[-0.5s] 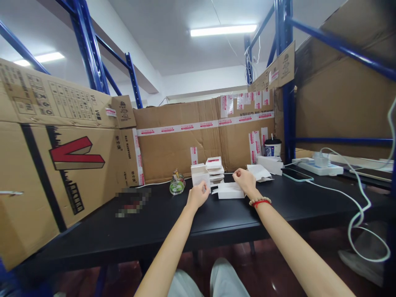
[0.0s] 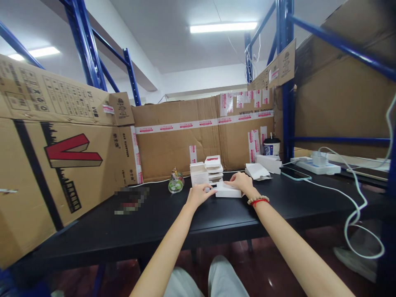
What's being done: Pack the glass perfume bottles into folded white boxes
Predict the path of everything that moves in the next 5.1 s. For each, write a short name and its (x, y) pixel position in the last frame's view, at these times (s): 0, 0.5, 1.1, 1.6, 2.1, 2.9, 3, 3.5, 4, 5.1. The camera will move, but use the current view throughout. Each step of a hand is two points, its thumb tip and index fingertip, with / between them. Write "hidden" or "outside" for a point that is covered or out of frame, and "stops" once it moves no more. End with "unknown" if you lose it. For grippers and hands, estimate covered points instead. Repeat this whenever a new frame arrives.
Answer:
white cardboard box liner: (228, 190) (222, 195) (220, 197) (220, 190) (221, 187) (217, 187) (217, 189) (212, 186) stops
left hand: (216, 190)/(212, 189) (214, 189)/(212, 192) (210, 191)/(211, 188) (221, 199)/(216, 184) (220, 195)/(215, 183) (213, 185)/(215, 184) (211, 183)/(214, 186) (200, 179)/(201, 171) (207, 183)/(208, 178) (216, 193)/(217, 179)
right hand: (226, 182)/(231, 184) (222, 185)/(226, 190) (222, 188)/(228, 195) (226, 180)/(229, 187) (229, 173)/(233, 181) (222, 178)/(223, 184) (223, 179)/(223, 183) (221, 174)/(221, 186) (217, 176)/(219, 179) (219, 173)/(216, 184)

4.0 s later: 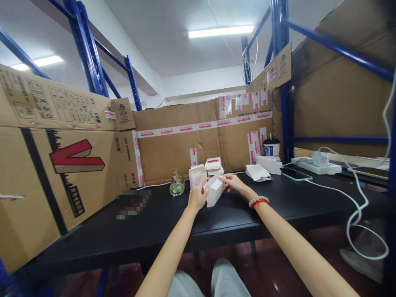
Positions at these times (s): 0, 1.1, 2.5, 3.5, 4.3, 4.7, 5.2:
white cardboard box liner: (214, 190) (215, 189) (221, 193) (220, 194) (215, 184) (220, 184) (220, 184)
left hand: (207, 185)/(209, 180) (217, 195)/(217, 181) (221, 201)/(223, 193) (221, 203)/(224, 186) (222, 199)/(223, 186) (223, 201)/(228, 188) (223, 202)/(231, 188)
right hand: (218, 178)/(220, 181) (219, 175)/(217, 186) (220, 177)/(219, 188) (216, 182)/(217, 191) (217, 176)/(209, 184) stops

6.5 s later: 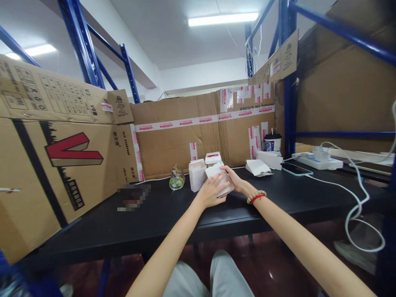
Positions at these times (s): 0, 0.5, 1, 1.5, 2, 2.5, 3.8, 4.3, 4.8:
white cardboard box liner: (220, 179) (218, 182) (220, 179) (222, 177) (222, 176) (222, 176) (224, 167) (226, 166) (227, 163)
white printed perfume box: (198, 177) (198, 177) (198, 177) (198, 177) (198, 177) (196, 176) (206, 179) (211, 177) (216, 175)
left hand: (225, 195)/(230, 183) (225, 198)/(227, 181) (225, 194)/(224, 182) (223, 189)/(222, 179) (226, 191)/(227, 177) (215, 183)/(215, 172) (211, 183)/(212, 173) (212, 182)/(210, 173) (216, 183)/(215, 177)
right hand: (220, 169)/(212, 175) (217, 172)/(210, 176) (217, 166)/(210, 174) (220, 165)/(213, 170) (217, 168)/(213, 166) (217, 170)/(215, 169) (232, 155)/(224, 160) (231, 156)/(228, 160) (218, 166)/(228, 159)

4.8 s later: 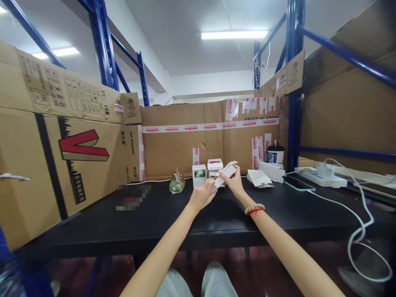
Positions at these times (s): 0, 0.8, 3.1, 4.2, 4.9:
white printed perfume box: (217, 182) (211, 185) (214, 186) (214, 185) (230, 182)
left hand: (216, 190)/(215, 184) (208, 182)/(211, 175) unknown
right hand: (219, 173)/(229, 167) (213, 182)/(213, 174) (215, 183)/(216, 179) (215, 181)/(215, 179) (223, 174)/(215, 182)

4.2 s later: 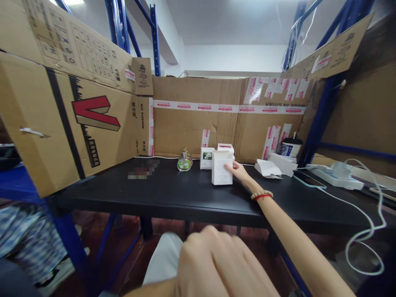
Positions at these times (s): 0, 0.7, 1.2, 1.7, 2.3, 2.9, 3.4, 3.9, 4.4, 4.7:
white printed perfume box: (222, 168) (239, 168) (227, 169) (221, 168) (218, 169) (216, 169) (216, 171) stops
green glass perfume bottle: (184, 163) (184, 160) (184, 164) (186, 161) (196, 165) (211, 166) (215, 167) (214, 164) (214, 164) hidden
right hand: (224, 165)/(223, 163) (233, 159)/(223, 166) (235, 154)/(224, 162) (226, 164)/(226, 161) (221, 173)/(220, 167) (218, 173)/(219, 166) (215, 176)/(215, 168) (215, 175)/(214, 166) (215, 173)/(215, 166) (215, 171)/(214, 166)

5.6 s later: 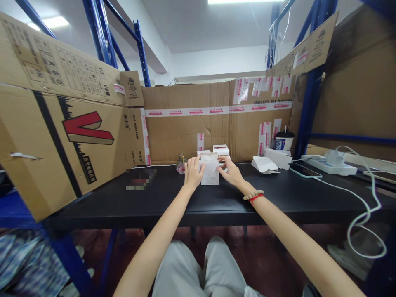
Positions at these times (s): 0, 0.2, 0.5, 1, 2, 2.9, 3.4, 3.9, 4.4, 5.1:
left hand: (204, 163)/(202, 155) (203, 163)/(202, 159) (204, 163)/(204, 162) (207, 166)/(210, 163) (207, 169)/(212, 165) (208, 169)/(211, 164) (208, 168)/(211, 164) (207, 168)/(209, 164) (207, 168)/(209, 161) (209, 170)/(207, 160)
right hand: (219, 167)/(217, 160) (218, 167)/(218, 161) (218, 167)/(218, 158) (215, 170)/(213, 162) (218, 163)/(215, 161) (219, 163)/(215, 162) (219, 163)/(214, 161) (218, 164)/(214, 162) (214, 169)/(214, 161) (209, 181)/(221, 185)

